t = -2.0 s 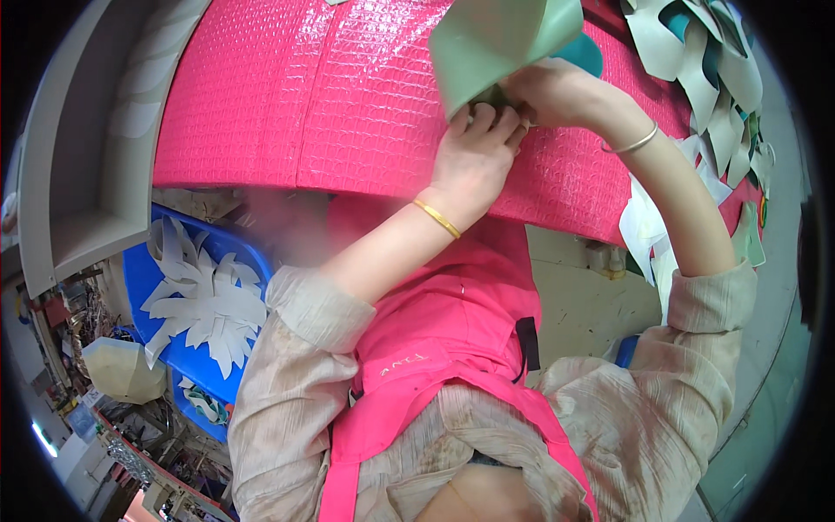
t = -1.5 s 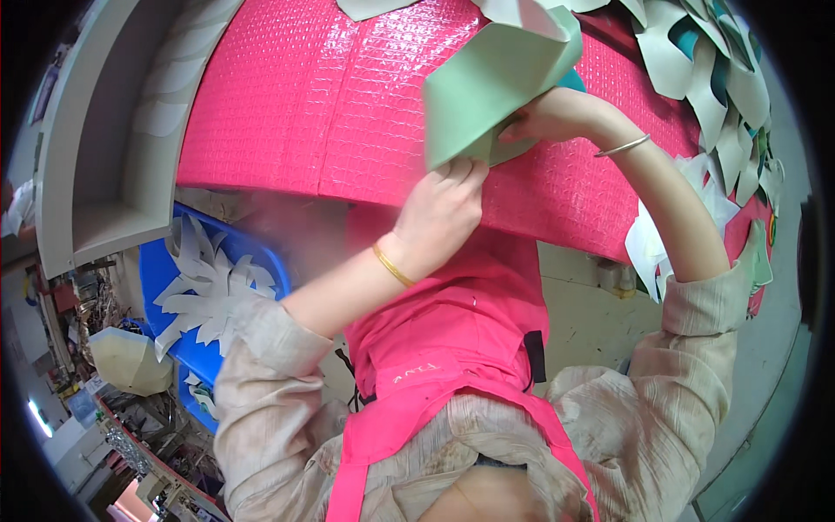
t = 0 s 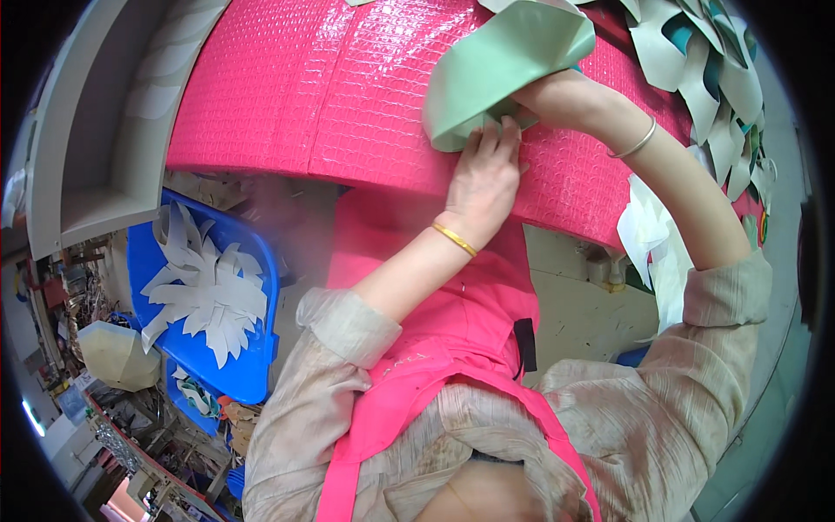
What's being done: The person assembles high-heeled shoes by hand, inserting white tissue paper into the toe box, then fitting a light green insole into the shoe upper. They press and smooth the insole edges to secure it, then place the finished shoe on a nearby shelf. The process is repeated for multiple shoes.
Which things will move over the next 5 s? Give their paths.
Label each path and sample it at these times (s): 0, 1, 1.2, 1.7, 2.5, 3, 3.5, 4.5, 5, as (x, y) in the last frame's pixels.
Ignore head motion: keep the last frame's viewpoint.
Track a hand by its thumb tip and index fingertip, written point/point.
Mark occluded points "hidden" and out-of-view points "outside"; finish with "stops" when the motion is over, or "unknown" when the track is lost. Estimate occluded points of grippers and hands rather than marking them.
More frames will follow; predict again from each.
shoe upper with light green lining: (502, 72) (516, 70) (513, 78) (517, 81) (545, 98) (580, 124) (491, 127) (488, 95) (516, 181)
left hand: (520, 167)/(514, 127) (546, 159)/(531, 122) (456, 176)/(449, 145) (470, 199)/(479, 180) (541, 207)/(545, 182) (538, 212)/(531, 203) (432, 117)/(402, 41) (558, 161)/(567, 112) (439, 170)/(455, 154)
right hand: (517, 101)/(499, 84) (531, 122)/(512, 93) (504, 181)/(492, 127) (538, 183)/(534, 176) (585, 203)/(570, 170) (585, 203)/(572, 170) (519, 135)/(526, 115) (552, 123)/(535, 109) (577, 165)/(566, 155)

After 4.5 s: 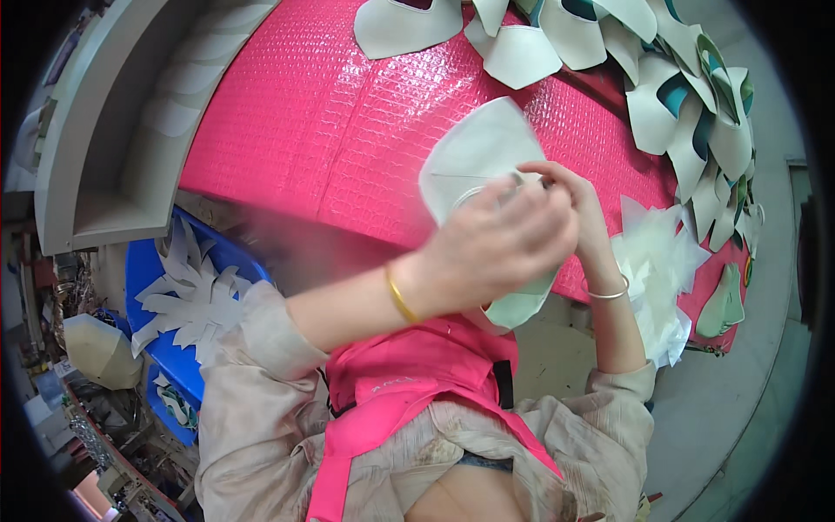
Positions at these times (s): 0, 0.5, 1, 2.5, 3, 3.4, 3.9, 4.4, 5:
shoe upper with light green lining: (485, 170) (503, 246) (493, 231) (495, 226) (505, 227) (508, 227) (509, 214) (529, 234) (535, 232)
left hand: (539, 238)/(551, 197) (435, 234)/(451, 222) (443, 205)/(434, 173) (471, 221)/(473, 191) (483, 210)/(488, 182) (489, 207)/(499, 180) (467, 325)/(469, 308) (492, 241)/(501, 210) (519, 220)/(527, 197)
right hand: (540, 195)/(527, 180) (561, 232)/(551, 222) (517, 205)/(516, 183) (478, 171)/(474, 150) (504, 172)/(498, 149) (512, 172)/(507, 148) (520, 185)/(520, 172) (520, 183)/(523, 165) (534, 179)/(533, 162)

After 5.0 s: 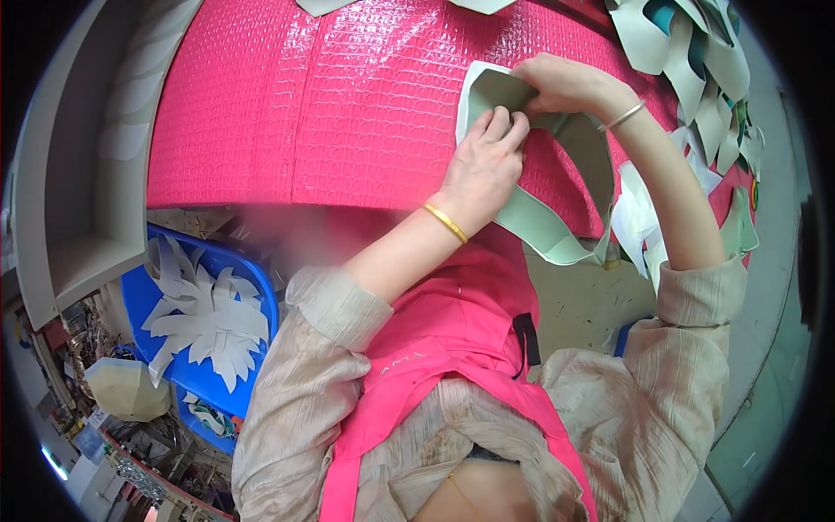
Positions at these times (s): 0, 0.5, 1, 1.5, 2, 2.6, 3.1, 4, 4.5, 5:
shoe upper with light green lining: (538, 170) (541, 162) (544, 150) (545, 182) (535, 157) (536, 164) (544, 158) (548, 158) (544, 175) (537, 171)
left hand: (518, 158)/(523, 132) (524, 151)/(526, 134) (526, 146)/(528, 129) (583, 136)/(580, 123) (508, 171)/(514, 139) (521, 157)/(528, 129) (534, 158)/(541, 130) (551, 177)/(565, 149) (536, 161)/(552, 148) (528, 169)/(554, 149)
right hand: (527, 111)/(522, 93) (552, 133)/(565, 121) (576, 144)/(568, 119) (572, 179)/(572, 172) (543, 122)/(554, 112) (541, 114)/(562, 109) (557, 131)/(565, 107) (586, 136)/(586, 104) (576, 213)/(574, 164) (568, 237)/(557, 191)

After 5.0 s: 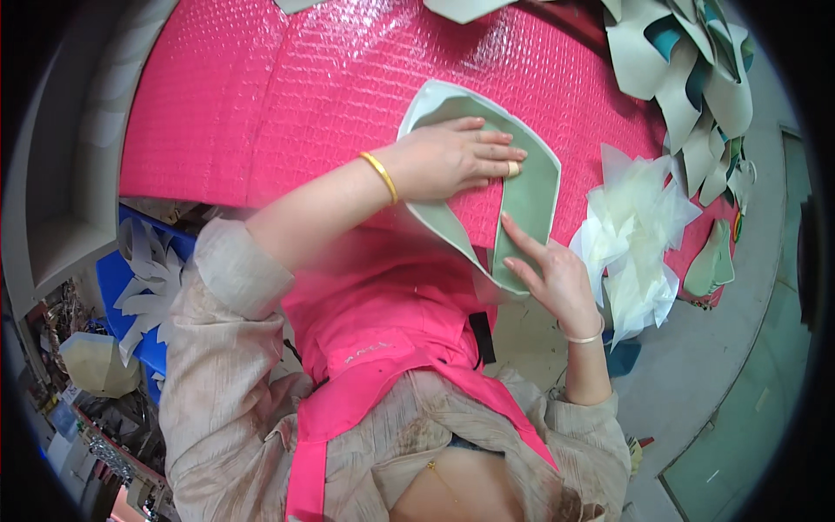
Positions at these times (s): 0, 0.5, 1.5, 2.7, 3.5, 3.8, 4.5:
shoe upper with light green lining: (496, 189) (473, 195) (441, 139) (431, 112) (352, 144) (362, 129) (395, 161)
left hand: (486, 187)/(517, 168) (450, 146)/(469, 105) (353, 192)/(383, 162) (423, 175)/(429, 153) (287, 111)/(309, 108) (303, 85)/(320, 89) (362, 35)/(379, 39)
right hand: (522, 259)/(513, 213) (493, 200)/(492, 132) (416, 228)/(400, 162) (585, 68)/(554, 52) (343, 202)/(378, 212) (338, 160)/(370, 179) (480, 270)/(497, 212)

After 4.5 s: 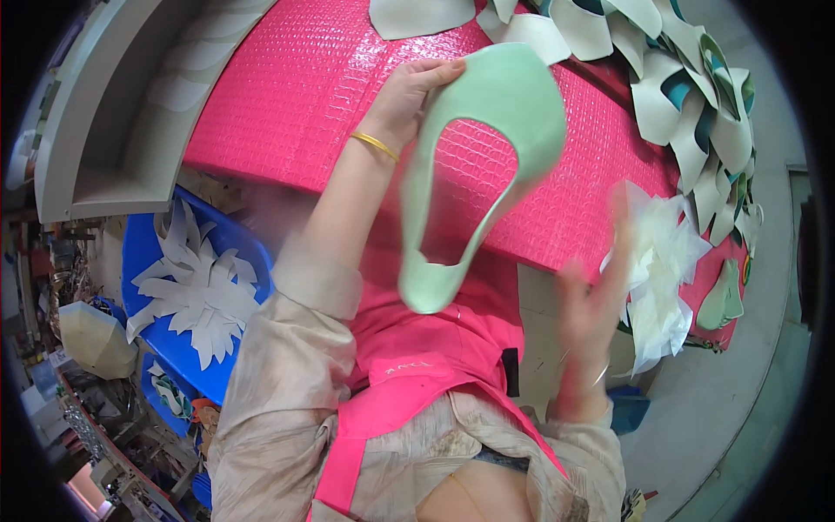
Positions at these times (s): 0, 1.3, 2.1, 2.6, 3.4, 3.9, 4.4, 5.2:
shoe upper with light green lining: (483, 163) (777, 280) (734, 286) (732, 296) stops
white pointed shoe upper: (538, 31) (538, 31) (538, 31) (538, 37) (555, 32) (568, 64) (517, 150) (489, 156)
white pointed shoe upper: (504, 8) (504, 8) (504, 8) outside outside outside outside outside
left hand: (464, 68)/(473, 75) (567, 274)/(578, 260) (561, 235)/(571, 226) (505, 4)/outside outside outside (582, 29)/(567, 33) (487, 87)/(488, 67)
right hand: (540, 256)/(558, 206) (748, 318)/(749, 316) (729, 283)/(733, 286) (547, 7)/outside (568, 53)/(581, 51) (586, 97)/(589, 79) (519, 211)/(520, 209) (595, 299)/(591, 275)

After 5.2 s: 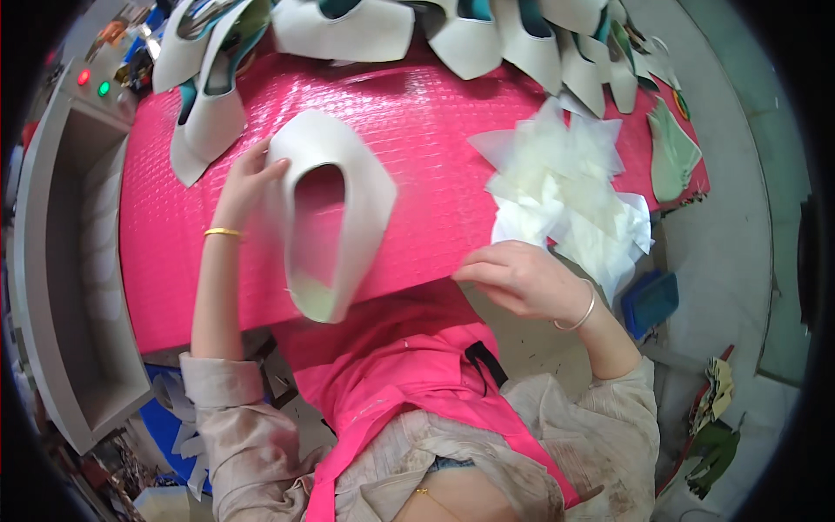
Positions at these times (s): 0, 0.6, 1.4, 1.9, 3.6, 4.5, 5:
white pointed shoe upper: (333, 209) (329, 205) (329, 205) (329, 205) (329, 205) (329, 205) (327, 288)
pile of white tissue sheets: (564, 196) (562, 197) (552, 228) (551, 212) (575, 203) stops
single white tissue sheet: hidden hidden (583, 132) (603, 135) (639, 122) (471, 233) (364, 191)
left hand: (281, 162)/(277, 138) (551, 183)/(559, 163) (579, 204)/(590, 178) (590, 198)/(599, 179) (564, 196)/(578, 180) (416, 158)/(414, 162) (286, 262)/(275, 240)
right hand: (487, 285)/(464, 271) (593, 127)/(603, 116) (595, 145)/(599, 141) (615, 159)/(618, 166) (685, 138)/(671, 129) (526, 187)/(518, 186) (368, 200)/(350, 217)

